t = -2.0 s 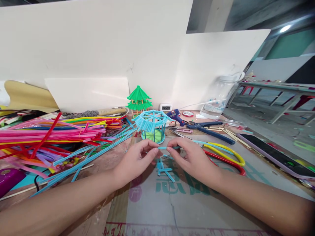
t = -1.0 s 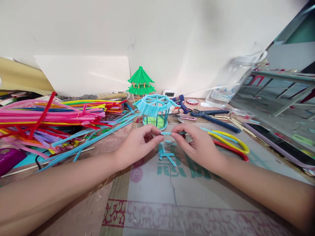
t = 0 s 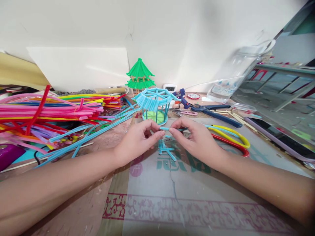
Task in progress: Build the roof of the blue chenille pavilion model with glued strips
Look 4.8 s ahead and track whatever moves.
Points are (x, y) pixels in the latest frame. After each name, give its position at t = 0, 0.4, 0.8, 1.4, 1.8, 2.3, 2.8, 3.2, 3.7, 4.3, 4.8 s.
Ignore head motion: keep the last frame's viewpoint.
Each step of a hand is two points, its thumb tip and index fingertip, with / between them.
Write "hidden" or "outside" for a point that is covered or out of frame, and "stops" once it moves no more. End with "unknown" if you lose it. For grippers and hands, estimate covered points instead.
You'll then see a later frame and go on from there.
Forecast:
left hand: (165, 133)/(160, 134) (163, 128)/(160, 135) (161, 126)/(158, 134) (162, 127)/(159, 134) (161, 126)/(158, 134) (162, 126)/(159, 134) (161, 126)/(158, 134) (161, 127)/(158, 134) (162, 127)/(159, 134) (162, 127)/(159, 134) (163, 130)/(158, 134)
right hand: (171, 130)/(172, 133) (174, 130)/(172, 131) (178, 130)/(176, 130) stops

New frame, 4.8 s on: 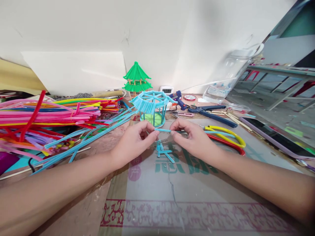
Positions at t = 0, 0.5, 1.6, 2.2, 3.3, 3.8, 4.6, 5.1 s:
long blue chenille strip: (175, 132) (176, 132) (176, 131) (176, 132) (175, 132) (175, 132) (175, 133) (179, 126)
left hand: (160, 133)/(156, 136) (156, 125)/(155, 136) (159, 126)/(156, 136) (159, 126)/(157, 136) (160, 127)/(157, 136) (158, 126)/(156, 136) (161, 130)/(156, 137) (158, 128)/(156, 134)
right hand: (173, 133)/(172, 134) (173, 134)/(173, 135) (174, 133)/(173, 134) (174, 133)/(174, 134) (173, 134)/(174, 135) (173, 134)/(174, 135) (173, 135)/(174, 135) (177, 129)/(177, 129)

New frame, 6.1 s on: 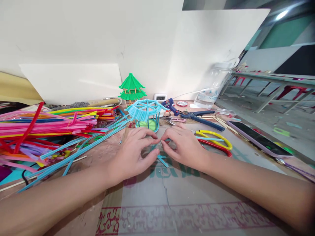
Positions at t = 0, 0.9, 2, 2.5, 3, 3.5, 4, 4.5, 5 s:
scissors with red and yellow handles: (209, 140) (209, 140) (194, 127) (175, 144) (174, 144) (175, 138) (187, 136) (181, 138) (189, 134)
long blue chenille strip: (170, 140) (170, 122) (143, 69) (156, 107) (165, 115) (162, 115) (157, 133) stops
short blue chenille piece: hidden hidden hidden hidden hidden hidden (143, 123) (149, 139) (151, 141)
left hand: (157, 150)/(163, 143) (148, 128)/(146, 132) (112, 81)/(117, 93) (144, 122)/(142, 127) (147, 126)/(144, 130) (146, 123)/(143, 129) (144, 124)/(144, 130) (148, 139)/(148, 141) (150, 143)/(150, 144)
right hand: (164, 141)/(164, 142) (184, 115)/(179, 113) (196, 142)/(183, 124) (183, 152)/(161, 147) (180, 150)/(164, 146) (174, 147)/(167, 144) (190, 143)/(177, 136) (184, 135)/(175, 134) (155, 141)/(152, 143)

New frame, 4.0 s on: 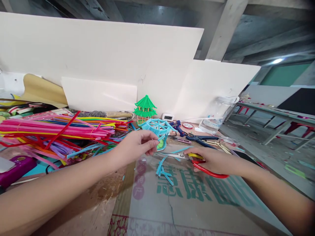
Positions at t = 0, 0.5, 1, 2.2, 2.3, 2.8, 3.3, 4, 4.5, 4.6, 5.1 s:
short blue chenille piece: (178, 159) hidden hidden (172, 149) (177, 146) (181, 140) (164, 157) (166, 156) stops
short blue chenille piece: (158, 141) (159, 155) (160, 158) hidden hidden hidden hidden (164, 157) stops
left hand: (159, 143)/(158, 147) (158, 155)/(157, 158) (160, 159)/(158, 161) (155, 156)/(158, 139) (158, 150)/(160, 139) (160, 155)/(164, 152) (162, 159)/(163, 152) (163, 160)/(165, 164) stops
right hand: (195, 165)/(184, 157) (190, 157)/(182, 155) (164, 159)/(161, 160) (176, 151)/(171, 152) (178, 148)/(174, 146) (181, 146)/(179, 146) (167, 158)/(166, 161) (168, 155)/(169, 158) (170, 156)/(166, 155) stops

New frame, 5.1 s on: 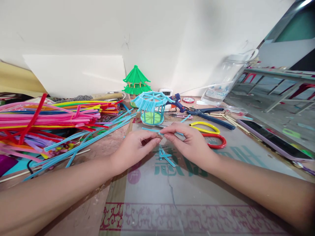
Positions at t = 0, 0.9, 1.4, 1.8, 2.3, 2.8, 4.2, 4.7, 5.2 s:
scissors with red and yellow handles: (200, 132) (200, 132) (200, 132) (200, 132) (200, 132) (200, 132) (192, 132) (192, 121) (182, 133)
short blue chenille piece: (161, 134) (159, 135) (164, 137) (162, 134) (163, 133) (162, 133) (182, 134) stops
short blue chenille piece: (159, 136) (160, 136) (161, 136) (160, 133) (160, 131) (160, 131) (152, 127) (149, 124) hidden
left hand: (160, 139)/(163, 144) (160, 137)/(159, 146) (158, 135)/(154, 146) (157, 133)/(154, 144) (157, 132)/(152, 144) (157, 131)/(153, 142) (152, 126)/(152, 133) (150, 127)/(151, 130) (152, 131)/(153, 139)
right hand: (166, 134)/(161, 135) (163, 137)/(158, 138) (170, 131)/(164, 131) (169, 131)/(166, 135) (170, 129)/(170, 139) (168, 134)/(168, 136) (205, 136)/(193, 125) (186, 130)/(184, 123) (175, 143)/(176, 129)

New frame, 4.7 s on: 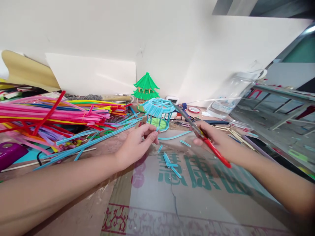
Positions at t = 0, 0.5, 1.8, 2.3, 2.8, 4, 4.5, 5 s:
scissors with red and yellow handles: (199, 132) (188, 143) (205, 135) (220, 142) stops
short blue chenille piece: (157, 130) hidden (161, 133) (161, 132) (170, 146) (170, 140) (167, 141) (165, 140)
left hand: (158, 133)/(158, 136) (160, 137)/(159, 146) (160, 136)/(161, 141) (160, 135)/(160, 137) (163, 145)/(165, 145) (167, 146)/(167, 147) (165, 144)/(167, 150) (165, 145)/(167, 151)
right hand: (192, 140)/(190, 133) (180, 152)/(182, 138) (194, 146)/(193, 133) (226, 145)/(215, 142) unknown

